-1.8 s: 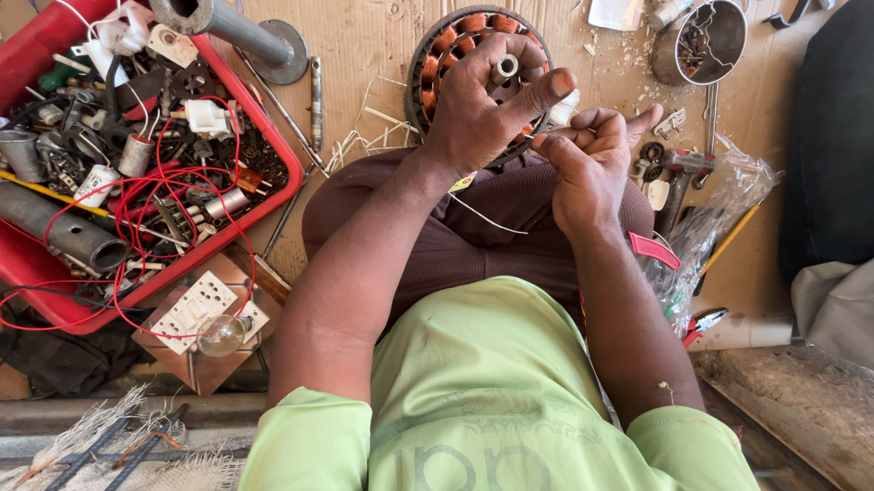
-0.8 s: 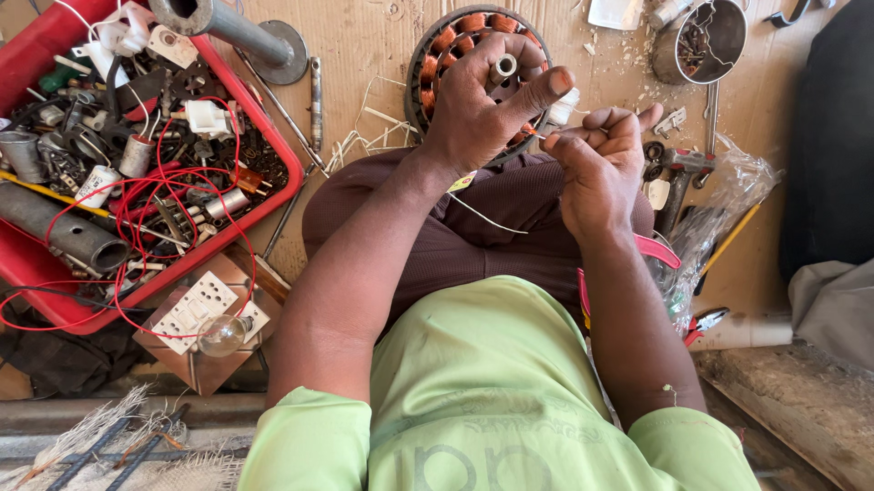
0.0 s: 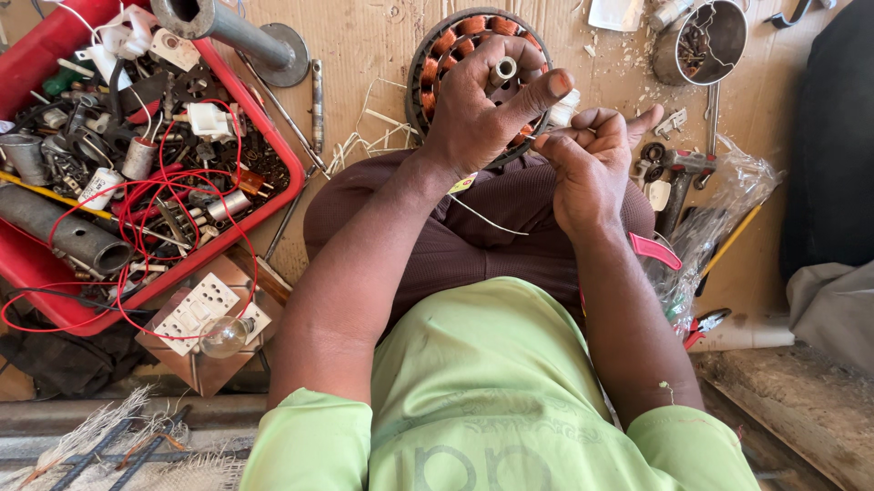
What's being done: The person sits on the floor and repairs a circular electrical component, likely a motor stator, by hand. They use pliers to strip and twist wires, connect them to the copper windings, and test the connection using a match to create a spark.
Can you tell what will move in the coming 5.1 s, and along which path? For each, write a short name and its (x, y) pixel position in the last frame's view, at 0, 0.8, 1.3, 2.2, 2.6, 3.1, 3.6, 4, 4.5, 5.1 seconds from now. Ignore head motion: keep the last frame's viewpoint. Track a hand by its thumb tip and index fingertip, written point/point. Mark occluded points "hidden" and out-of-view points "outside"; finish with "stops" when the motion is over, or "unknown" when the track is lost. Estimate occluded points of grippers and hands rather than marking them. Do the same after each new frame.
left hand: (560, 89)/(539, 74) (548, 97)/(547, 82) (518, 160)/(507, 151) (517, 141)/(522, 136) (521, 142)/(526, 133) (523, 144)/(525, 134) (523, 146)/(526, 132) (523, 146)/(526, 134) (525, 146)/(528, 136) (521, 142)/(527, 128)

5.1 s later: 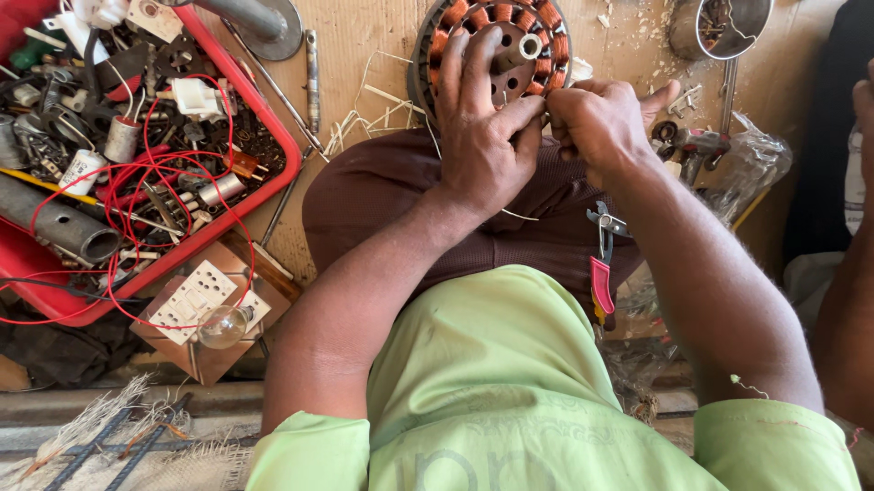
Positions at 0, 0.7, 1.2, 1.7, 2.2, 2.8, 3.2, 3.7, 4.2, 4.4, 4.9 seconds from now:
right hand: (556, 102)/(558, 122) (559, 101)/(553, 120) (593, 107)/(585, 118) (555, 100)/(553, 127) (585, 105)/(573, 116) (591, 112)/(584, 116) (557, 122)/(559, 110) (570, 114)/(573, 118) (559, 127)/(569, 102) (562, 121)/(564, 116) (569, 107)/(557, 125)

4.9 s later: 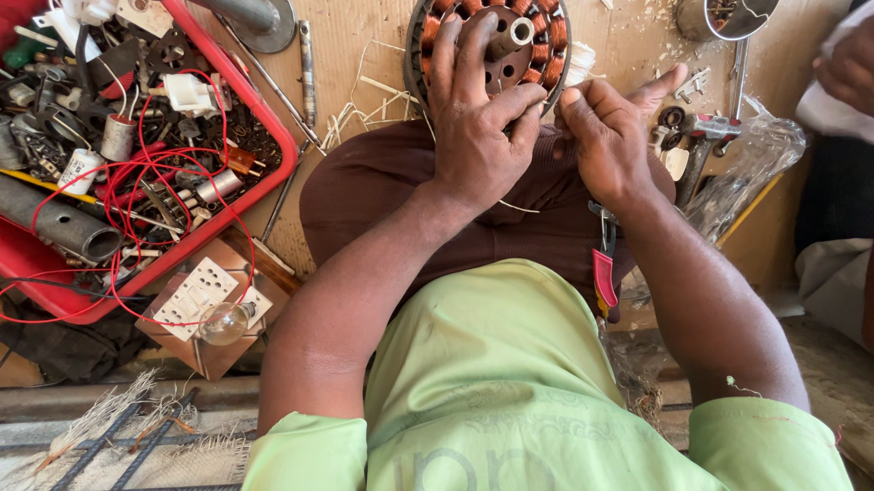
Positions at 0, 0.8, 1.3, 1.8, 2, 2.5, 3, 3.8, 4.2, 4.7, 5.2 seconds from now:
left hand: (535, 104)/(539, 94) (538, 107)/(543, 94) (511, 136)/(501, 114) (493, 137)/(496, 132) (493, 141)/(497, 134) (496, 137)/(503, 133) (486, 133)/(503, 130) (487, 132)/(501, 131) (490, 132)/(500, 132) (483, 131)/(499, 128) (491, 120)/(495, 118)
right hand: (571, 95)/(559, 114) (562, 115)/(558, 106) (623, 117)/(628, 108) (539, 174)/(543, 154) (515, 168)/(525, 138) (507, 153)/(514, 136) (512, 138)/(508, 142) (509, 146)/(510, 157) (513, 152)/(533, 139) (509, 141)/(530, 132) (569, 165)/(589, 150)

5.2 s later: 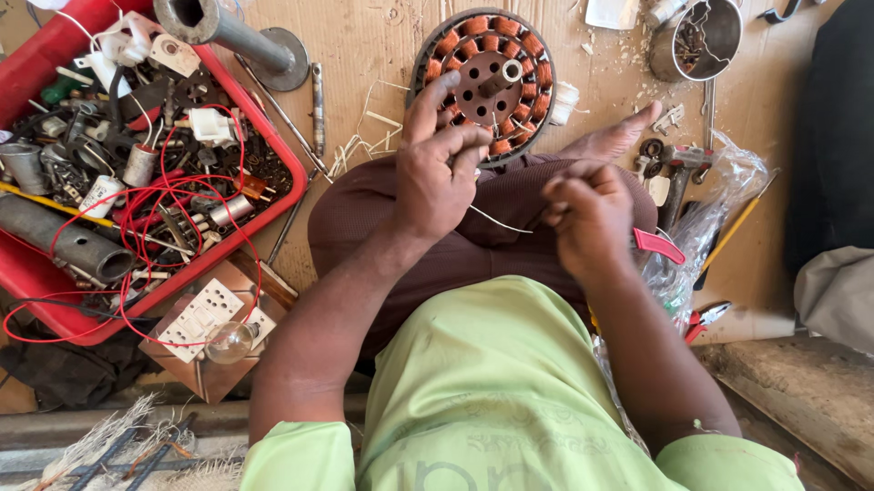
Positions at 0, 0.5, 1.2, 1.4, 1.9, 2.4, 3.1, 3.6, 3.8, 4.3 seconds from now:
left hand: (484, 145)/(487, 143) (509, 133)/(508, 122) (508, 134)/(513, 120) (513, 134)/(511, 125) (509, 134)/(515, 120) (517, 135)/(519, 125) (515, 137)/(519, 122) (518, 138)/(519, 126) (518, 136)/(518, 125) (508, 127)/(503, 125)
right hand: (557, 185)/(574, 171) (565, 119)/(597, 58) (539, 113)/(534, 78) (569, 105)/(567, 71) (537, 122)/(530, 115) (579, 107)/(586, 112) (541, 131)/(542, 106) (571, 122)/(572, 97) (593, 118)/(597, 90) (575, 114)/(587, 79)

